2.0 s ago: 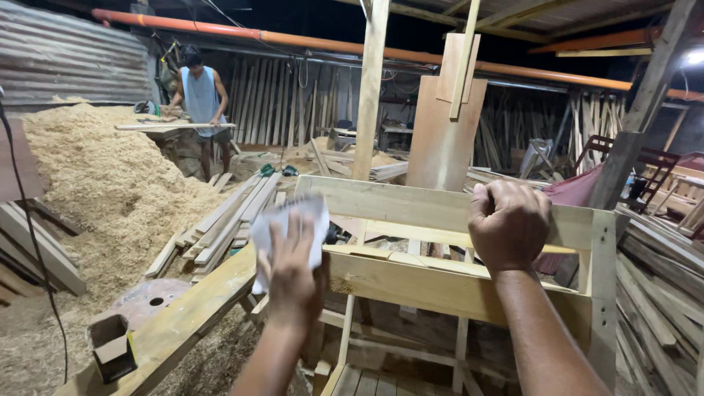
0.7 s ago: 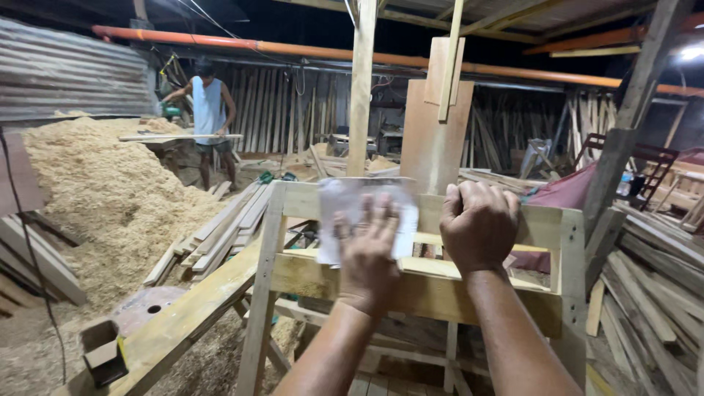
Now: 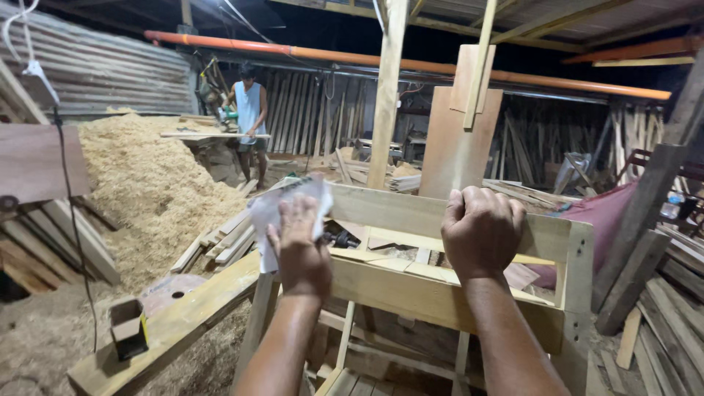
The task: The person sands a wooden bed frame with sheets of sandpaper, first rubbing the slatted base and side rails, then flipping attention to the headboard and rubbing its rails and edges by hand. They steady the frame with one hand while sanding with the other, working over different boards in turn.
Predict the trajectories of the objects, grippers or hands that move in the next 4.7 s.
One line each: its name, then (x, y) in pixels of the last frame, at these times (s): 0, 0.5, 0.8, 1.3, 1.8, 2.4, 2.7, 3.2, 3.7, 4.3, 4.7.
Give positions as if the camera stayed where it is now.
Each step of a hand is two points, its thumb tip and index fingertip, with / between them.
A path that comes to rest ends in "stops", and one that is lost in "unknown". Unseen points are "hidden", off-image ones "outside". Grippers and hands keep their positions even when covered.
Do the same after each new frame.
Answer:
sheet of sandpaper with white printed back: (290, 218) (280, 219) (285, 211) (301, 203) (301, 188) (300, 197) (286, 244) (289, 244) (290, 240) (277, 267) (282, 246)
left hand: (319, 226)/(329, 203) (300, 236)/(302, 201) (309, 217)/(308, 190) (332, 210)/(322, 177) (330, 187)/(321, 166) (315, 220)/(332, 176) (313, 254)/(314, 212) (321, 256)/(315, 215) (324, 248)/(315, 207) (308, 284)/(300, 239) (301, 256)/(301, 216)
right hand: (455, 191)/(461, 206) (422, 190)/(428, 205) (428, 188)/(434, 204) (433, 192)/(443, 209) stops

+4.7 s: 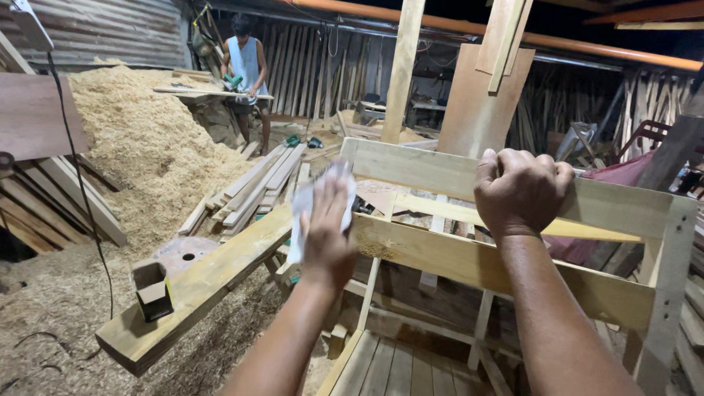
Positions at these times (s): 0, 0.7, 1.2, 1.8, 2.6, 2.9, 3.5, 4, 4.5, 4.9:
sheet of sandpaper with white printed back: (322, 209) (318, 233) (327, 195) (337, 146) (333, 164) (321, 192) (479, 170) (442, 185) (442, 199) (676, 184)
left hand: (342, 219)/(342, 178) (343, 236)/(340, 199) (345, 209)/(345, 163) (364, 150)/(360, 122) (366, 168)/(360, 135) (348, 197)/(347, 165) (446, 181)/(456, 168) (395, 155)/(388, 155) (403, 168)/(392, 167) (408, 195)/(379, 160)
right hand: (490, 154)/(498, 171) (489, 152)/(498, 170) (491, 154)/(497, 171) (489, 153)/(497, 168) (490, 152)/(497, 168) (490, 153)/(497, 167) (515, 174)/(486, 127) (487, 205)/(467, 178) (487, 224)/(461, 194) (632, 202)/(659, 192)

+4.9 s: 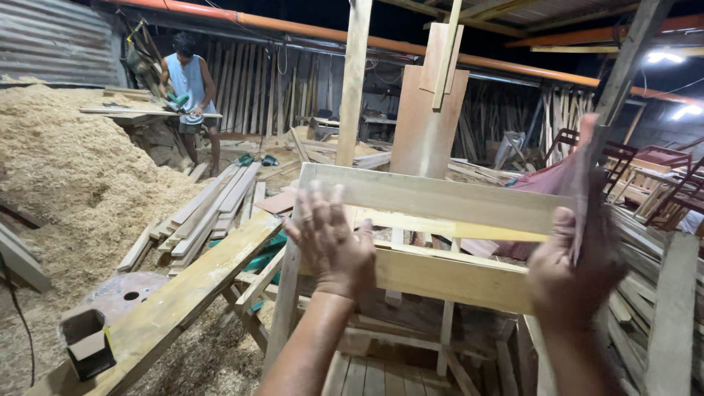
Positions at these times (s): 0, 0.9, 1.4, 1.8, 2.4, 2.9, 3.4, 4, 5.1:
sheet of sandpaper with white printed back: (587, 192) (587, 209) (465, 182) (528, 190) (460, 184) (461, 190) (462, 184) (492, 179) (389, 169)
left hand: (364, 214)/(333, 182) (341, 220)/(311, 180) (342, 227)/(313, 183) (343, 227)/(315, 183) (359, 231)/(352, 175) (371, 236)/(359, 177) (389, 226)/(363, 175) (391, 231)/(351, 186) (397, 228)/(341, 184)
right hand: (557, 210)/(576, 199) (541, 209)/(550, 193) (444, 193)/(446, 177) (495, 192)/(494, 174) (442, 195)/(439, 172) (447, 213)/(443, 189) (442, 193)/(440, 174) (444, 174)/(452, 159) (377, 191)/(370, 170)

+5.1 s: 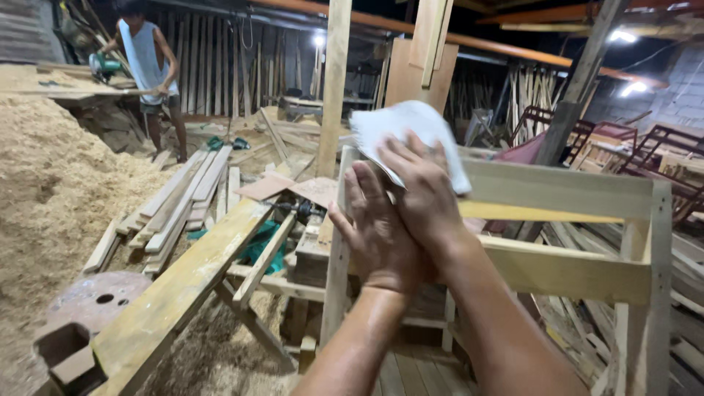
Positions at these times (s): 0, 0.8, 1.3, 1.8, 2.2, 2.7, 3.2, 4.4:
sheet of sandpaper with white printed back: (409, 148) (502, 155) (452, 171) (463, 192) (496, 195) (458, 202) (435, 192) (424, 191)
left hand: (422, 211)/(365, 166) (410, 211)/(351, 169) (417, 208)/(358, 162) (384, 217)/(368, 168) (383, 222)/(367, 170) (379, 214)/(353, 172) (374, 218)/(351, 173) (370, 224)/(321, 174)
right hand: (397, 172)/(387, 150) (483, 165)/(464, 148) (451, 195)/(431, 172) (472, 209)/(469, 180) (480, 207)/(468, 188) (428, 223)/(424, 195) (414, 219)/(411, 187) (402, 233)/(393, 192)

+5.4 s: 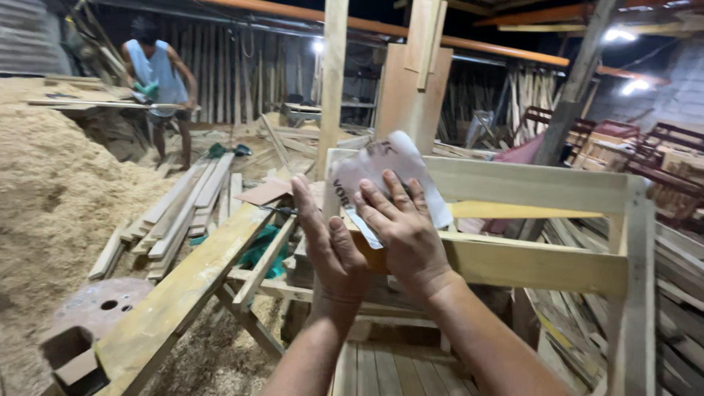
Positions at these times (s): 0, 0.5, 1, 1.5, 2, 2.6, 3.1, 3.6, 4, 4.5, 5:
sheet of sandpaper with white printed back: (389, 188) (392, 188) (407, 189) (412, 190) (410, 191) (417, 196) (434, 202) (426, 203) (466, 208) (455, 205) (439, 205)
left hand: (331, 217)/(293, 180) (336, 216)/(299, 176) (352, 209)/(315, 170) (356, 212)/(321, 170) (364, 211)/(329, 170) (366, 209)/(334, 168) stops
right hand: (379, 226)/(361, 197) (381, 229)/(364, 200) (391, 234)/(375, 195) (376, 229)/(377, 190) (380, 227)/(379, 191) (389, 224)/(391, 195) (419, 221)/(407, 198) (409, 228)/(399, 200) (422, 224)/(428, 197) (424, 225)/(424, 198) (425, 224)/(413, 196)

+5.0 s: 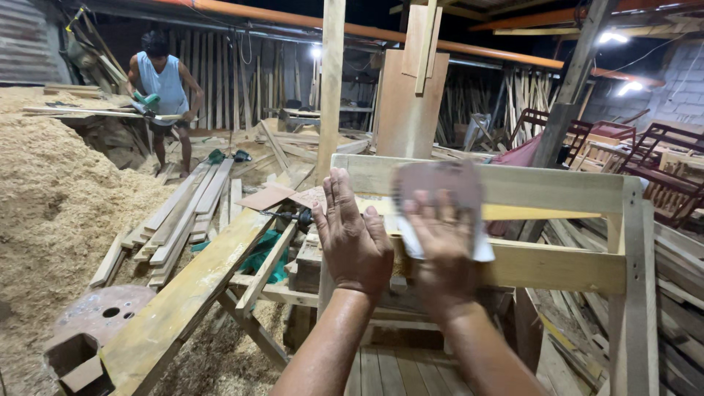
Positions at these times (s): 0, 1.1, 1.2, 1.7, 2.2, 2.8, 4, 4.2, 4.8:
sheet of sandpaper with white printed back: (442, 209) (445, 205) (453, 203) (446, 202) (439, 199) (541, 206) (516, 166) (440, 174) (408, 195)
left hand: (372, 210)/(337, 171) (370, 212)/(336, 172) (370, 212)/(336, 172) (369, 213)/(335, 172) (369, 212)/(335, 173) (373, 212)/(341, 171) (370, 222)/(338, 175) (362, 221)/(331, 177) (363, 216)/(331, 176)
right hand: (429, 228)/(416, 201) (423, 227)/(420, 198) (428, 227)/(428, 198) (417, 226)/(422, 203) (430, 228)/(415, 201) (516, 213)/(510, 186) (486, 178)/(477, 155) (426, 183)/(417, 166) (408, 222)/(392, 193)

